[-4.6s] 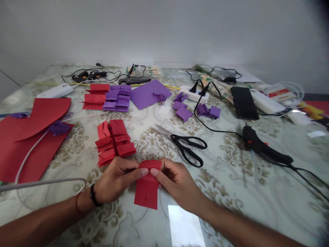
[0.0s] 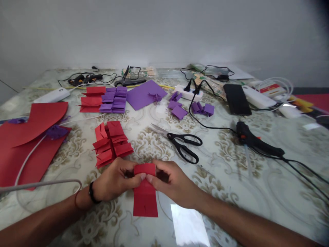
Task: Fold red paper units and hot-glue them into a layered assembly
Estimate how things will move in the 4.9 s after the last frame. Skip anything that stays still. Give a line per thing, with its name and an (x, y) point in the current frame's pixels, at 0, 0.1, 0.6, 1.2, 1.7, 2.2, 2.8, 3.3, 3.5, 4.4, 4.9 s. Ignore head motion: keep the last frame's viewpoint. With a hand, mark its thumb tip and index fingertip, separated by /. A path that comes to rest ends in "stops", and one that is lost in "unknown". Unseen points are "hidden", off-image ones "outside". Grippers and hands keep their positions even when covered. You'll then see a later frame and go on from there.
red folded paper piece: (145, 190) (145, 189) (146, 182) (144, 187) (144, 187) (144, 187) (146, 184) (144, 182) (145, 183) (141, 159) (144, 165)
left hand: (146, 175)/(135, 185) (145, 173)/(135, 183) (144, 168)/(136, 180) (142, 166)/(126, 180) (138, 161)/(130, 183) unknown
right hand: (143, 178)/(160, 181) (144, 176)/(160, 180) (147, 168)/(158, 177) (147, 171)/(158, 182) (146, 171)/(158, 182) (147, 170)/(158, 181) (145, 171)/(159, 177) (147, 168)/(157, 177) (146, 174)/(154, 176) (151, 170)/(148, 152) (149, 166)/(147, 161)

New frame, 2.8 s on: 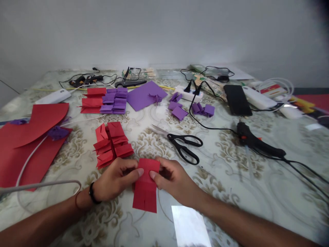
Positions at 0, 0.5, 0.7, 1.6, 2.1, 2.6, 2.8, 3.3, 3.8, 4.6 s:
red folded paper piece: (147, 185) (145, 183) (146, 184) (141, 160) (144, 166) (144, 171) (141, 168) (137, 166) (142, 167) (142, 165)
left hand: (144, 170)/(137, 183) (145, 171)/(141, 181) (146, 172)/(146, 177) (136, 157)/(136, 163) (141, 163)/(138, 156) (140, 166)/(143, 162) (137, 164)/(140, 161) (134, 161)/(136, 159) (142, 166)/(143, 160) (138, 164)/(140, 154)
right hand: (146, 172)/(160, 178) (148, 169)/(158, 178) (146, 175)/(154, 177) (151, 171)/(148, 152) (149, 167)/(147, 161) (149, 169)/(150, 164) (147, 177)/(153, 164) (150, 177)/(141, 170) (150, 174)/(145, 171) (148, 178)/(144, 175)

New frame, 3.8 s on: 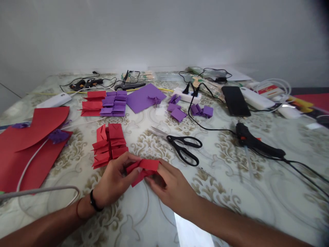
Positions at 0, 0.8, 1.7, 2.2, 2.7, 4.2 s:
red folded paper piece: (142, 169) (142, 167) (147, 178) (143, 171) (147, 172) (156, 192)
left hand: (142, 168)/(143, 162) (138, 166)/(139, 156) (143, 177)/(143, 172) (140, 174)/(144, 168) (143, 177)/(152, 165) (153, 189)/(153, 181)
right hand: (150, 176)/(145, 173) (147, 181)/(144, 178) (155, 175)/(154, 162) (153, 174)/(143, 164) (152, 174)/(149, 173) (153, 179)/(145, 177)

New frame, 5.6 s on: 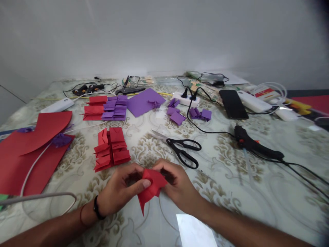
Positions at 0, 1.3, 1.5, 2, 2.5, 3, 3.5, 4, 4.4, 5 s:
red folded paper piece: (151, 186) (141, 175) (141, 172) (143, 175) (149, 184) (147, 179) (144, 175) (153, 186) (157, 184) (154, 191)
left hand: (150, 180)/(149, 180) (141, 168)/(141, 158) (142, 172)/(143, 163) (146, 177)/(145, 173) (145, 181)/(144, 179) (139, 178)/(142, 173) (138, 172)/(140, 171) (140, 182)/(143, 185) (143, 184)/(146, 191) (139, 186)/(144, 172)
right hand: (151, 176)/(152, 180) (149, 171)/(148, 171) (149, 174)/(149, 169) (148, 181)/(148, 167) (151, 181)/(152, 179) (149, 178)/(148, 167) (148, 188)/(145, 160) (150, 179)/(144, 176) (155, 177)/(142, 178) (166, 182)/(148, 182)

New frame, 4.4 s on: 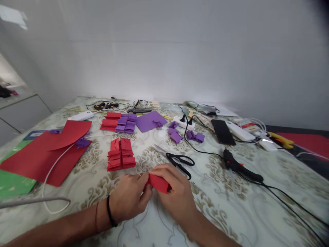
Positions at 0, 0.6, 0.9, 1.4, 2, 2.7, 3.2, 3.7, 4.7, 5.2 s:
red folded paper piece: (158, 183) (156, 184) (152, 179) (150, 175) (151, 175) (151, 181) (150, 188) (150, 183) (151, 174) (151, 171)
left hand: (147, 183)/(148, 189) (144, 182)/(150, 169) (142, 178)/(146, 171) (134, 168)/(144, 169) (147, 172)/(147, 175) (145, 171)/(146, 178) (148, 175)/(147, 182) (149, 176)/(144, 181) (151, 172)/(146, 179) (149, 169)/(150, 177)
right hand: (157, 176)/(148, 174) (165, 179)/(153, 174) (160, 180)/(157, 168) (166, 184)/(154, 170) (155, 173)/(157, 179) (157, 173)/(155, 176) (152, 177)/(150, 181) (154, 175)/(155, 183) (156, 170)/(156, 176) (162, 176)/(152, 179)

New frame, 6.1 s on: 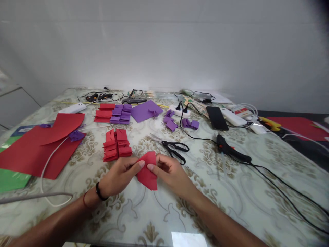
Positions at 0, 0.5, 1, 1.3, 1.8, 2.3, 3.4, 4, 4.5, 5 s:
red folded paper piece: (147, 170) (149, 168) (145, 156) (145, 157) (148, 153) (147, 150) (140, 161) (146, 163) stops
left hand: (144, 162)/(133, 175) (145, 163)/(144, 159) (144, 161)/(138, 145) (141, 160)/(142, 159) (146, 171)/(148, 160) (144, 166)/(146, 169) (142, 159)/(134, 162) (142, 157)/(135, 165) (150, 169)/(146, 168) (144, 159)/(140, 173)
right hand: (147, 164)/(151, 170) (152, 163)/(150, 164) (155, 164)/(146, 169) (150, 167)/(145, 165) (150, 166)/(148, 164) (150, 164)/(151, 165) (145, 170)/(150, 155) (150, 160)/(151, 166) (152, 156)/(153, 163) (150, 158)/(152, 166)

